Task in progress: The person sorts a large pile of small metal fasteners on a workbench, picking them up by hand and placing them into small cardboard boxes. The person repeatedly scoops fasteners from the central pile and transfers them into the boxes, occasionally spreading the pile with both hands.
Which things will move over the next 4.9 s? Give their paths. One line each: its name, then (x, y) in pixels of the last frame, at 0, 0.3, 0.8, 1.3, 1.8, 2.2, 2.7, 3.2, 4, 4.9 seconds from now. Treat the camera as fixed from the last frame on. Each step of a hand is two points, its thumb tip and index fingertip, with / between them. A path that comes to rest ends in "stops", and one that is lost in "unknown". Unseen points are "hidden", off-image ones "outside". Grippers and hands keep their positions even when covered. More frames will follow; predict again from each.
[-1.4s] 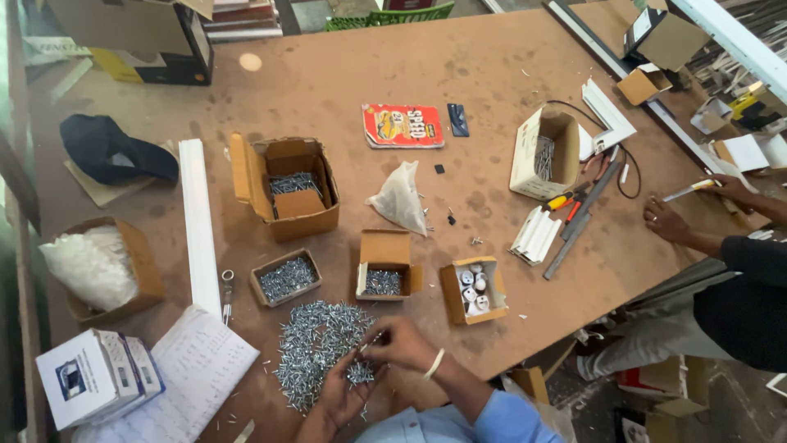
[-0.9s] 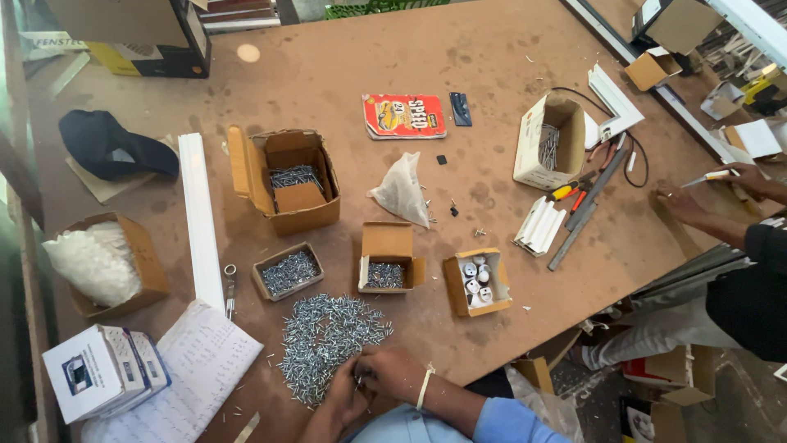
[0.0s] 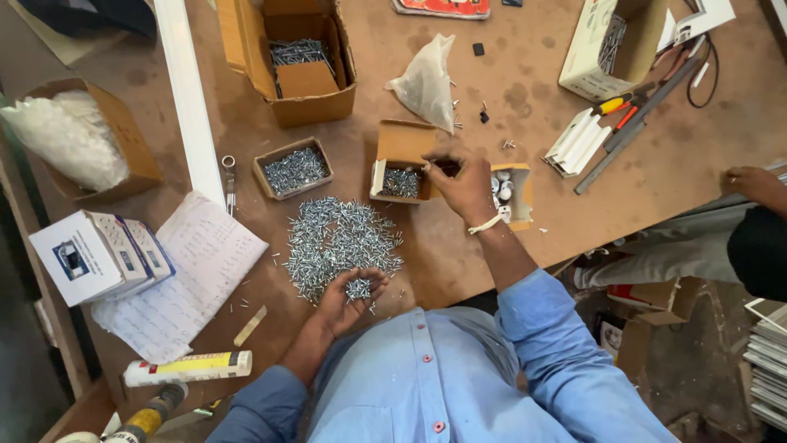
handful of small metal screws: (358, 289) (358, 287) (358, 286) (362, 285) (391, 281) (418, 277) (413, 257) hidden hidden hidden
left hand: (355, 268)/(372, 273) (355, 267)/(373, 272) (356, 265)/(375, 270) (358, 264)/(379, 268) (403, 249)/(419, 243) (437, 275)/(441, 260) (300, 235)/(277, 221) (245, 225)/(228, 209) (242, 238)/(222, 221) (235, 243)/(222, 222)
right hand: (429, 167)/(429, 155) (431, 167)/(425, 157) (430, 169)/(432, 157) (438, 166)/(446, 155) (414, 231)/(389, 243) (401, 247)/(377, 252) (411, 235)/(397, 242) (393, 243)/(386, 235) (404, 235)/(405, 230) (432, 276)/(425, 280)

